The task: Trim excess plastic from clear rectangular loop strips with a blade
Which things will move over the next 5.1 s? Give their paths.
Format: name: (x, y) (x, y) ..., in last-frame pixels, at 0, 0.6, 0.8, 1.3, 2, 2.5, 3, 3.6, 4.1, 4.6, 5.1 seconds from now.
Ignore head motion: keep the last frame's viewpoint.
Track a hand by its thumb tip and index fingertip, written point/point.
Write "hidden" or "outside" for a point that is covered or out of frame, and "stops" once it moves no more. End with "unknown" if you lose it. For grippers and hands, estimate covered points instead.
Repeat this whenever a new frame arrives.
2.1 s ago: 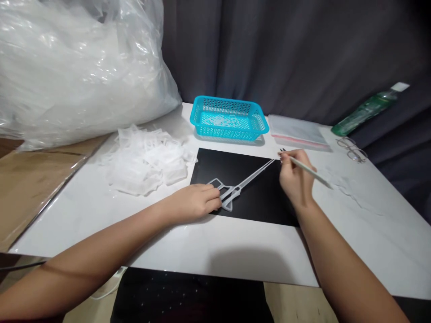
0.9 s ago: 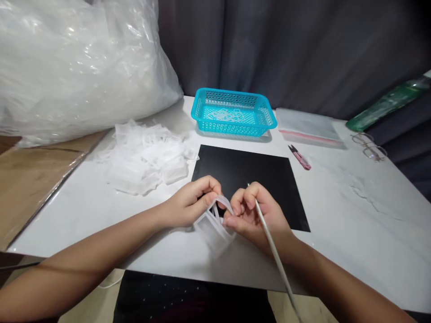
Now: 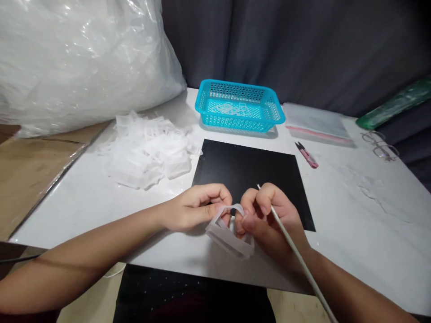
white-handled blade: (295, 251) (275, 219) (273, 205) (285, 190) (279, 195) (274, 193) (271, 194) (271, 204) (272, 198) (276, 203) (259, 248)
clear plastic loop strip: (230, 231) (221, 201) (230, 190) (226, 191) (222, 194) (224, 192) (221, 191) stops
left hand: (232, 211)/(226, 215) (216, 180)/(216, 184) (212, 191)/(217, 196) (224, 220)/(232, 205) (213, 203)/(208, 190) (223, 223)/(232, 206) (228, 225)/(232, 211) (226, 219)/(231, 211) (225, 218)/(231, 211) (225, 218)/(231, 212) (220, 218)/(230, 210)
right hand: (244, 220)/(266, 217) (231, 211)/(246, 202) (243, 182)/(261, 184) (248, 184)/(245, 187) (245, 193)/(236, 192) (241, 202)/(237, 204) (238, 203)/(235, 207) (240, 205)/(235, 213) (240, 204)/(237, 210) (243, 206)/(237, 212) (247, 203)/(239, 205)

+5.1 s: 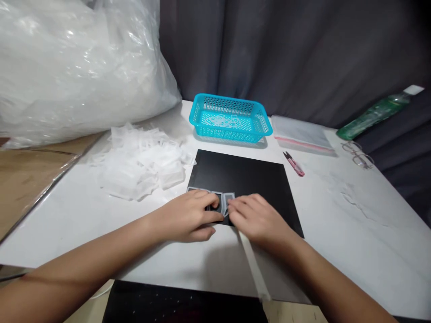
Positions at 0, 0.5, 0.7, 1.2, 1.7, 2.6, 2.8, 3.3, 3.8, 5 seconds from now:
white-handled blade: (251, 257) (355, 172) (349, 172) (292, 206) (271, 206) (272, 234) (270, 235) (269, 235) (293, 225) (307, 202)
left hand: (213, 228)/(223, 220) (212, 232)/(224, 221) (216, 234)/(215, 226) (200, 206)/(204, 185) (200, 206)/(208, 195) (217, 230)/(224, 219) (218, 230)/(224, 220) (217, 228)/(224, 220) (211, 224)/(224, 220) (226, 208)/(220, 213)
right hand: (239, 212)/(231, 215) (335, 174)/(336, 176) (322, 172)/(323, 176) (246, 196)/(240, 193) (235, 207)/(232, 209) (233, 220)/(236, 228) (233, 220)/(236, 229) (235, 220)/(234, 226) (262, 188)/(257, 190) (267, 202)/(277, 205)

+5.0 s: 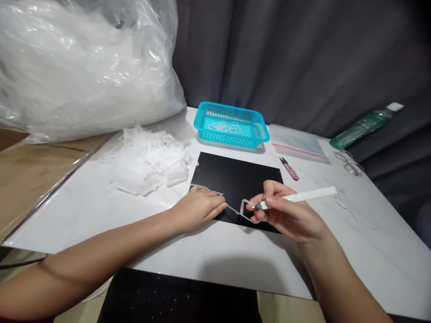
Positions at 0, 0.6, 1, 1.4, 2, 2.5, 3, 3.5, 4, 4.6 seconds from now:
white-handled blade: (296, 197) (289, 199) (270, 201) (291, 191) (281, 199) (266, 205) (288, 248) (281, 252) (292, 267) (268, 267)
clear plastic loop strip: (212, 194) (215, 203) (209, 195) (211, 194) (214, 197) (211, 194) stops
clear rectangular loop: (249, 211) (242, 199) (237, 207) (258, 208) (246, 204) (232, 207) (227, 208) (226, 215) (229, 220) (230, 221)
left hand: (226, 205)/(220, 211) (229, 221)/(225, 211) (226, 211)/(217, 222) (221, 199)/(212, 214) (233, 229)/(224, 213) (224, 212)/(226, 211) (220, 210)/(221, 199) (227, 219)/(217, 208) (227, 218)/(219, 209) (230, 221)/(213, 216)
right hand: (263, 197)/(271, 201) (262, 191)/(270, 197) (244, 195)/(252, 200) (264, 196)/(273, 198) (261, 192)/(267, 198) (251, 199)/(253, 206) (237, 216)/(228, 195) (231, 223)/(227, 221) (235, 229)/(235, 230) (237, 222)/(241, 235)

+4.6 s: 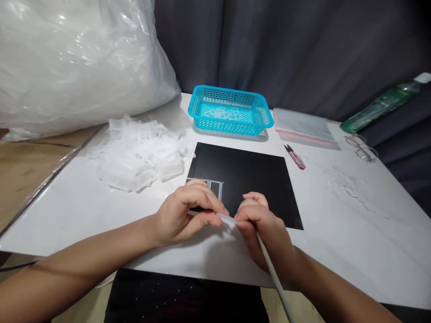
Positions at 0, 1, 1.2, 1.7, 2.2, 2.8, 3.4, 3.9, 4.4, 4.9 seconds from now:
white-handled blade: (272, 272) (300, 275) (296, 277) (296, 273) (294, 271) (297, 274) (256, 225) (278, 204) (269, 210) (238, 224)
clear plastic loop strip: (209, 188) (209, 188) (209, 188) (209, 188) (209, 188) (209, 188) (209, 188) (209, 188) (209, 188) (203, 197)
clear rectangular loop: (228, 221) (238, 212) (242, 215) (236, 217) (228, 217) (233, 216) (235, 218) (210, 180) (212, 191) (208, 184)
left hand: (227, 222)/(207, 217) (226, 216)/(227, 193) (225, 219)/(230, 192) (220, 207)/(228, 188) (218, 207)/(230, 190) (222, 203)/(228, 191) (234, 223)/(233, 215) (208, 169)/(207, 174) (209, 174)/(207, 175) (207, 169)/(204, 168)
right hand: (236, 220)/(241, 234) (252, 219)/(239, 220) (251, 221)/(235, 222) (247, 216)/(240, 221) (244, 214)/(240, 213) (242, 214)/(237, 219) (234, 216)/(243, 220) (248, 194)/(240, 209) (242, 198)/(227, 195) (216, 219)/(222, 216)

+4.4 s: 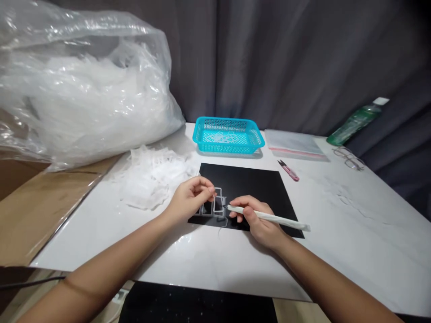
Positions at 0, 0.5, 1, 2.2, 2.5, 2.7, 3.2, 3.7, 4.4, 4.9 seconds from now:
white-handled blade: (267, 216) (243, 233) (257, 228) (262, 231) (261, 235) (261, 252) (288, 188) (268, 208) (278, 246) (318, 229)
clear plastic loop strip: (209, 208) (210, 208) (222, 213) (221, 209) (221, 209) (220, 208) (215, 212) (208, 213) stops
clear rectangular loop: hidden hidden hidden hidden hidden hidden (241, 193) (230, 195) (230, 198) (248, 188)
left hand: (214, 188)/(212, 190) (212, 185)/(209, 185) (218, 218)/(218, 217) (216, 227)/(225, 227) (213, 228)/(225, 228) (211, 229)/(225, 228) (216, 233)/(222, 234) (231, 220)/(228, 208) (222, 207)/(224, 210) (213, 205)/(212, 210)
right hand: (242, 207)/(230, 206) (223, 230)/(228, 227) (234, 215)/(227, 207) (235, 224)/(234, 231) (233, 227)/(232, 231) (237, 222)/(240, 234) (261, 187)/(269, 192) (243, 205)/(247, 212) (235, 220)/(234, 221) (271, 191)/(273, 195)

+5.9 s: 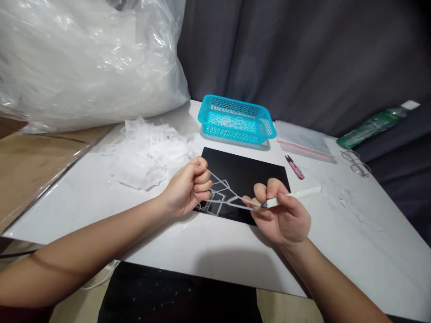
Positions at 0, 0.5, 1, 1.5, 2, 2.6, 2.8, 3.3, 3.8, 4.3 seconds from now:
white-handled blade: (291, 196) (285, 195) (286, 197) (289, 202) (301, 220) (272, 251) (275, 256) (255, 203) (268, 222) (351, 197)
clear rectangular loop: (242, 204) (245, 222) (244, 217) (244, 207) (238, 219) (233, 227) (232, 227) (243, 181) (234, 181) (234, 181)
left hand: (208, 171)/(200, 172) (211, 189)/(212, 192) (205, 201)/(212, 211) (236, 208)/(239, 217) (236, 219)/(232, 222) (232, 255)/(225, 234) (231, 247)/(225, 234) (213, 182)/(217, 172) (225, 204)/(241, 185) (205, 209)/(217, 206)
right hand: (278, 194)/(276, 200) (261, 209)/(259, 212) (272, 201)/(269, 202) (279, 201)/(276, 199) (282, 192)/(266, 186) (242, 230)/(266, 244) (241, 235)/(266, 250) (243, 189)/(252, 198) (239, 204)/(257, 205) (330, 184)/(350, 194)

